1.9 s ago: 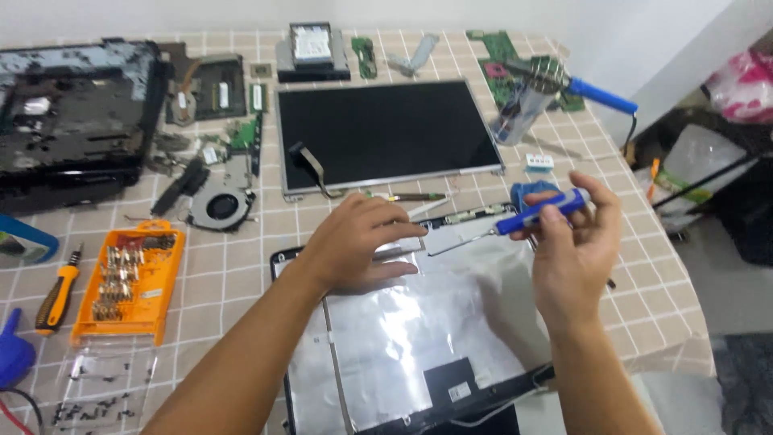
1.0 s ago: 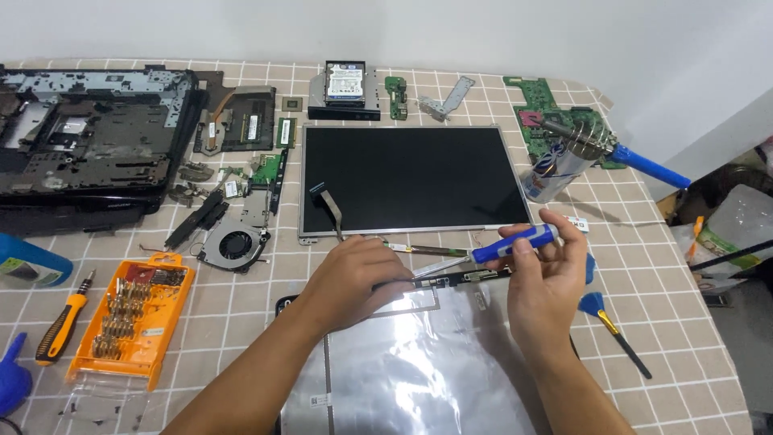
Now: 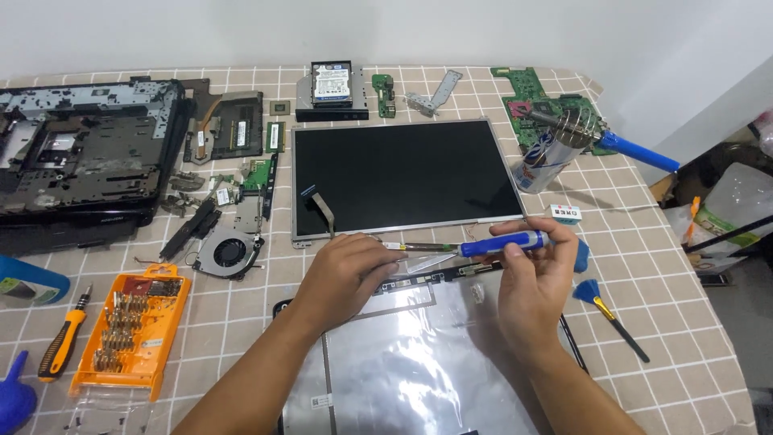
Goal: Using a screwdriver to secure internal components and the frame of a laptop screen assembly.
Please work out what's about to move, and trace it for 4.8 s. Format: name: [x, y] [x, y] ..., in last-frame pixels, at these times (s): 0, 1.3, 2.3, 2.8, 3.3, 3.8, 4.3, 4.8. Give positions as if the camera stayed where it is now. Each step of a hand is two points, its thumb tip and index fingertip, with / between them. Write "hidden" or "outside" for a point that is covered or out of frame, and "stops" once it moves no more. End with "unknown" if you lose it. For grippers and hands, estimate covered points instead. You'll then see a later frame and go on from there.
blue-handled screwdriver: [478, 248] [477, 246] [476, 246] [476, 249] [475, 256] [477, 251] [469, 259] [455, 270]
left hand: [396, 265]/[403, 256] [392, 256]/[398, 252] [392, 259]/[399, 250] [393, 261]/[398, 250] [393, 261]/[400, 250] [396, 265]/[402, 248] [357, 239]/[370, 216] [371, 278]/[386, 269]
right hand: [515, 241]/[535, 218] [514, 239]/[533, 222] [515, 240]/[534, 224] [513, 243]/[534, 224] [512, 256]/[531, 235] [515, 243]/[531, 227] [503, 250]/[529, 231] [489, 253]/[515, 233]

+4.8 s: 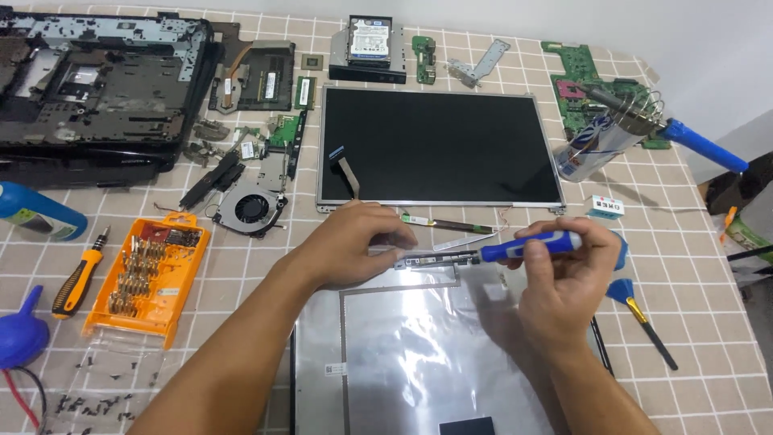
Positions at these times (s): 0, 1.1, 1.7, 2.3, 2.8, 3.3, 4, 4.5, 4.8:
left hand: [400, 252]/[417, 243] [409, 266]/[417, 253] [413, 264]/[419, 254] [412, 264]/[418, 252] [410, 265]/[417, 252] [412, 268]/[418, 257] stops

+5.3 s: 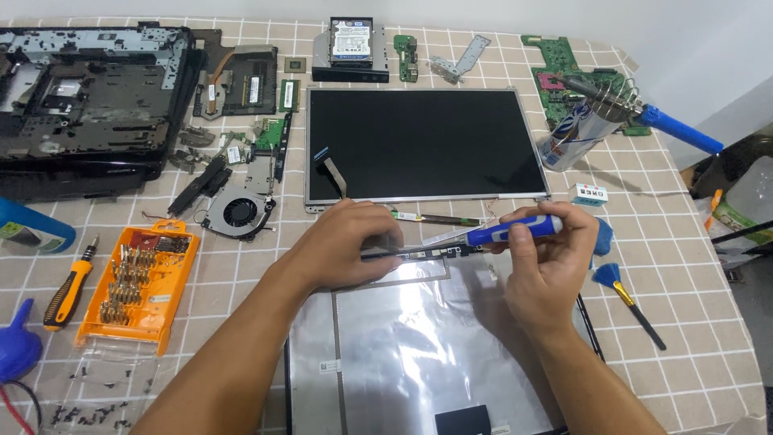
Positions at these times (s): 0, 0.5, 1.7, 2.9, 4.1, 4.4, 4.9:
left hand: [401, 263]/[406, 248] [399, 260]/[406, 249] [398, 257]/[404, 247] [396, 246]/[407, 239] stops
right hand: [522, 222]/[548, 200] [523, 224]/[547, 204] [519, 230]/[542, 213] [519, 229]/[544, 221] [515, 232]/[543, 222] [517, 230]/[542, 220] [529, 224]/[552, 217]

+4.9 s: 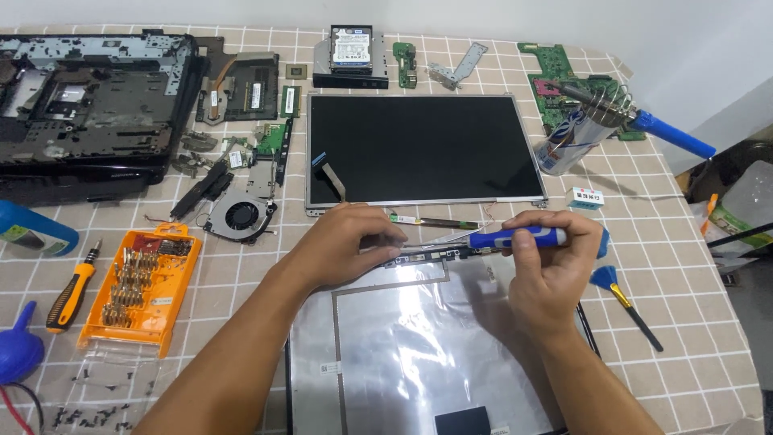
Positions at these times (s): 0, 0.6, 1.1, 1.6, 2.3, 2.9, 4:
blue-handled screwdriver: [488, 240] [482, 247] [482, 247] [480, 249] [466, 269] stops
left hand: [398, 252]/[406, 241] [396, 268]/[401, 255] stops
right hand: [526, 226]/[550, 219] [514, 229]/[537, 218] [516, 229]/[538, 219] [510, 233]/[534, 224] [481, 271]/[506, 261] [492, 266]/[520, 258] [491, 265]/[522, 258]

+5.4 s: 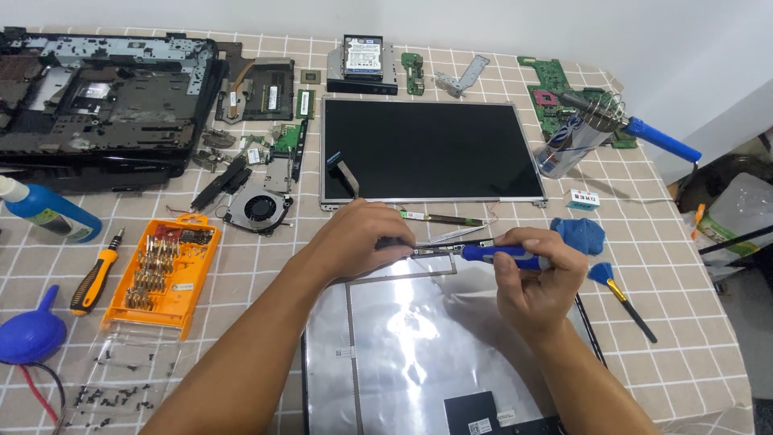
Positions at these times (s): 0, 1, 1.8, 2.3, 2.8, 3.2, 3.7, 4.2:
blue-handled screwdriver: [479, 253] [523, 223] [483, 229] [488, 210] [481, 210] [479, 219] [445, 228] [436, 212]
left hand: [409, 255]/[419, 246] [407, 249]/[405, 254] [407, 245]/[404, 252] [407, 244]/[406, 249] [406, 244]/[406, 250] stops
right hand: [500, 247]/[531, 239] [560, 209]/[594, 194] [515, 230]/[510, 213] [519, 176]/[513, 183] [509, 178]/[504, 185] [505, 205]/[508, 201] [456, 252]/[469, 207] [453, 217]/[464, 186]

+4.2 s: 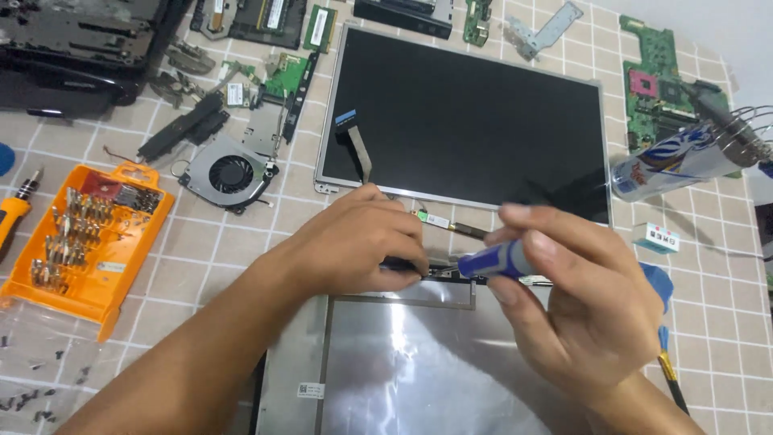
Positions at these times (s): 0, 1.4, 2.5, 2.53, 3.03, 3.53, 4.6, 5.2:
blue-handled screwdriver: [479, 263] [515, 243] outside outside outside outside [346, 201] [352, 208]
foil-lined laptop screen back cover: [453, 369] [453, 369] [453, 369] [453, 369] [437, 405] outside [414, 367] [395, 325]
left hand: [419, 277]/[419, 277] [419, 273]/[416, 271] [441, 282]/[452, 275] [441, 279]/[453, 274] [420, 273]/[448, 275] [354, 370]/[375, 364] outside outside
right hand: [503, 273]/[537, 241] [519, 253]/[600, 201] outside outside outside outside [386, 233]/[372, 177] [379, 231]/[374, 211]

